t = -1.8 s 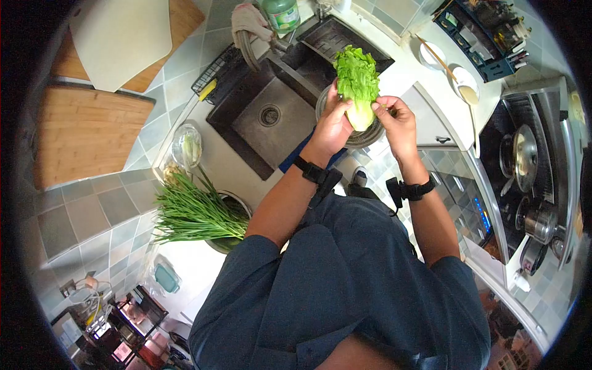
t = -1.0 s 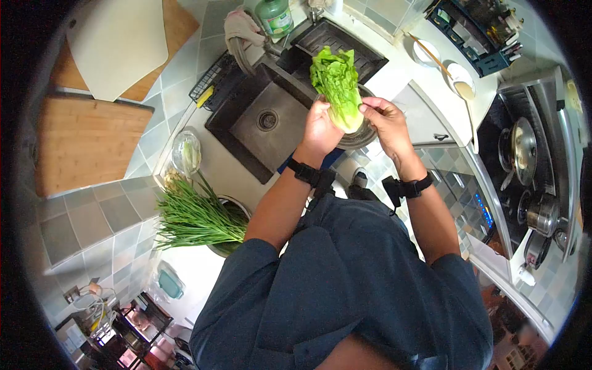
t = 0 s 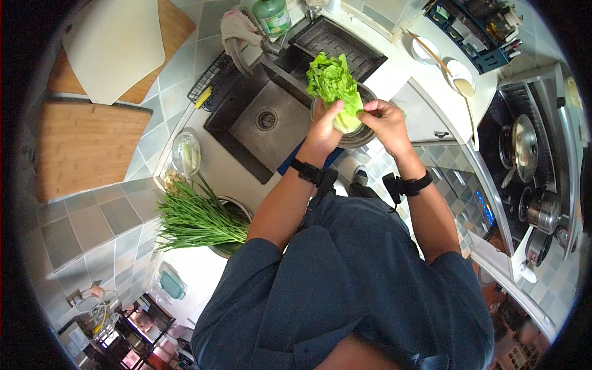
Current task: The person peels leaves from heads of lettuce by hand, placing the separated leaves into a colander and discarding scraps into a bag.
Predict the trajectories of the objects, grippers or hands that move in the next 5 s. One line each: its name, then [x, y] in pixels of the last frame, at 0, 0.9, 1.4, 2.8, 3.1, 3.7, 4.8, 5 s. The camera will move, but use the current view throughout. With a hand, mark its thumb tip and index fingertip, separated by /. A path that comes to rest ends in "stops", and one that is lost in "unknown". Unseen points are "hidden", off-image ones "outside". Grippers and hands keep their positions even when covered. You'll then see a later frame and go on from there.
head of green lettuce: [335, 90] [332, 89] [319, 90] [327, 98] [322, 94] [322, 95] [331, 98] [328, 101]
green lettuce leaf: [352, 101] [360, 99] [376, 101] [361, 113] [356, 106] [354, 103] [339, 100] [339, 100]
torn lettuce scrap: hidden hidden hidden hidden hidden hidden [407, 144] [400, 133]
left hand: [341, 102]/[337, 82] [339, 98]/[337, 82] [314, 99]/[330, 88] [312, 109]/[342, 94] [310, 103]/[336, 88] [308, 103]/[331, 86] [329, 105]/[337, 98] [328, 108]/[331, 99]
right hand: [360, 115]/[363, 113] [365, 114]/[367, 111] [381, 114]/[378, 108] [374, 103]/[359, 107] [364, 118]/[361, 118] [356, 113]/[353, 110] [410, 140]/[407, 137] [404, 130]/[401, 127]

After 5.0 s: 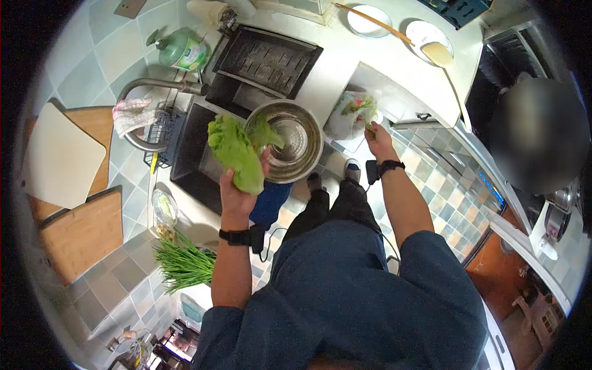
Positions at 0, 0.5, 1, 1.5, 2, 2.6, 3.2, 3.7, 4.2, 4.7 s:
head of green lettuce: [236, 154] [229, 169] [229, 176] [229, 178] [223, 183] [215, 189] [217, 175] [208, 171] [221, 158] [221, 154]
torn lettuce scrap: [370, 129] [353, 106] [351, 105] hidden hidden hidden hidden hidden hidden hidden
left hand: [230, 169]/[245, 144] [221, 191]/[237, 153] [221, 198]/[236, 160] [219, 201]/[235, 162] [211, 208]/[231, 166] [203, 214]/[225, 171] [210, 199]/[239, 164] [207, 188]/[214, 159] [225, 183]/[216, 149] [217, 171]/[221, 146]
right hand: [373, 124]/[371, 121] [352, 104]/[351, 100] [352, 110]/[355, 100] [358, 116]/[359, 118] [351, 119]/[353, 121] [342, 144]/[343, 141] [324, 153]/[323, 149] [239, 199]/[240, 178] [257, 177]/[261, 170] [274, 168]/[273, 163]

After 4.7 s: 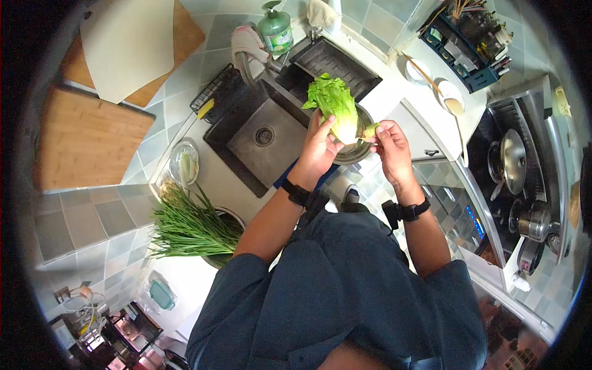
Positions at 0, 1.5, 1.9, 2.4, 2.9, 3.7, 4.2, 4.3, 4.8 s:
head of green lettuce: [335, 107] [333, 126] [339, 122] [353, 111] [339, 112] [343, 121] [344, 127] [344, 128] [345, 137]
small lettuce stem piece: [369, 132] [385, 145] hidden hidden hidden hidden hidden hidden hidden
large ruffled lettuce leaf: hidden hidden hidden hidden hidden [368, 113] [370, 119] [372, 121] [371, 138]
left hand: [332, 116]/[331, 104] [331, 135]/[327, 125] [343, 138]/[327, 119] [342, 131]/[317, 107] [341, 128]/[345, 112] [331, 120]/[350, 116] [337, 136]/[356, 126] [338, 140]/[356, 128] [333, 142]/[354, 132]
right hand: [380, 127]/[376, 126] [387, 145]/[388, 145] [395, 130]/[391, 127] [364, 127]/[372, 107] [362, 125]/[365, 113] [361, 117]/[365, 111] [356, 129]/[360, 120] [358, 130]/[363, 124] [358, 157]/[361, 141]

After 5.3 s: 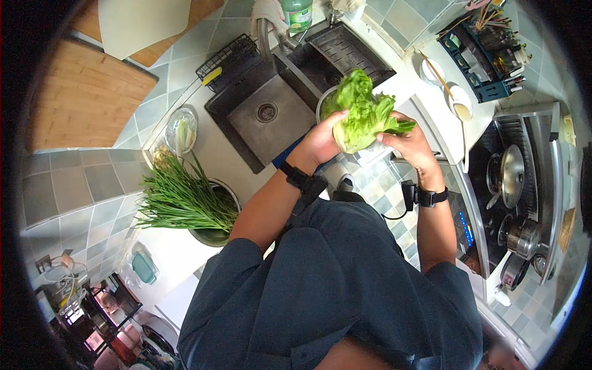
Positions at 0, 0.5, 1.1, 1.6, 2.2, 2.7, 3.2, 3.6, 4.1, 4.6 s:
head of green lettuce: [353, 111] [331, 97] [350, 109] [346, 109] [339, 113] [333, 111] [333, 112] [331, 107] [351, 92] [353, 82]
large ruffled lettuce leaf: [388, 120] [409, 120] [398, 116] [386, 122] [424, 152] [380, 138] [379, 130] [386, 132] hidden hidden
left hand: [343, 108]/[365, 109] [317, 96]/[343, 95] [326, 106]/[367, 108] [321, 107]/[361, 105] [325, 107]/[355, 114] [321, 107]/[343, 114] [322, 108]/[343, 115] [319, 104]/[340, 105] [334, 92]/[358, 92] [349, 91]/[365, 87]
right hand: [377, 139]/[377, 122] [406, 127]/[407, 111] [398, 121]/[395, 112] [401, 114]/[391, 111] [426, 154]/[425, 150] [375, 140]/[376, 137] [380, 133]/[385, 132] [394, 138]/[398, 138] [372, 126]/[376, 108] [371, 120]/[378, 101]

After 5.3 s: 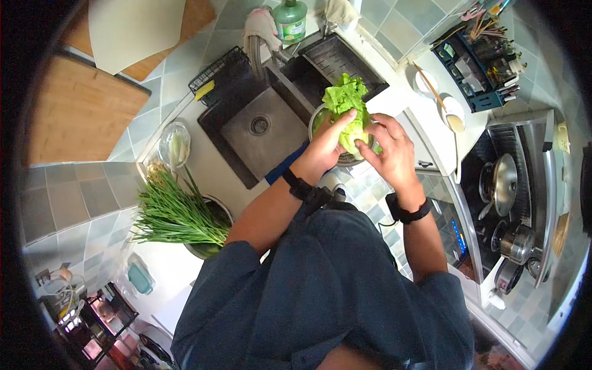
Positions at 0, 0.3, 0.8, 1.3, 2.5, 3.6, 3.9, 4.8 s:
head of green lettuce: [350, 112] [350, 110] [349, 113] [349, 119] [359, 127] [366, 124] [368, 130] [331, 133]
left hand: [350, 111]/[355, 106] [352, 107]/[355, 105] [354, 110]/[355, 107] [354, 113]/[356, 115] [358, 150]/[358, 120] [372, 154]/[358, 113] [370, 157]/[353, 116] [341, 157]/[322, 135]
right hand: [364, 143]/[371, 131] [366, 146]/[373, 134] [364, 141]/[371, 132] [365, 149]/[368, 139] [372, 134]/[370, 131] [381, 144]/[380, 138] [386, 147]/[384, 145] [379, 144]/[378, 142]

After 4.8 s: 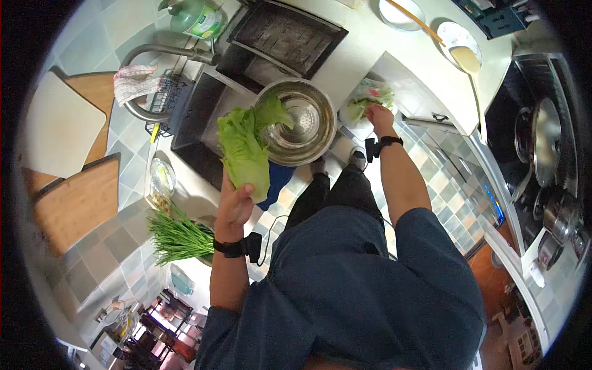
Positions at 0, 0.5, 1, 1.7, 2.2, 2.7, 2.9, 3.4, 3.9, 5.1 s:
head of green lettuce: [244, 152] [247, 151] [232, 149] [238, 158] [245, 165] [248, 164] [240, 159] [215, 149] [208, 160] [222, 152]
pale green lettuce leaf: hidden hidden hidden hidden hidden [267, 194] [273, 185] [291, 171] [287, 146] hidden
left hand: [251, 186]/[243, 151] [252, 186]/[245, 146] [212, 163]/[243, 128] [215, 156]/[244, 136] [238, 157]/[258, 143] [239, 156]/[259, 141] [233, 150]/[249, 135] [196, 151]/[215, 131] [192, 164]/[211, 144] [190, 155]/[213, 134]
right hand: [369, 105]/[369, 102] [375, 100]/[374, 100] [255, 189]/[249, 166] [258, 193]/[263, 179] [267, 201]/[270, 195] [271, 209]/[278, 201] [274, 206]/[281, 202] [290, 184]/[288, 178] [295, 154]/[288, 151] [242, 176]/[253, 142]

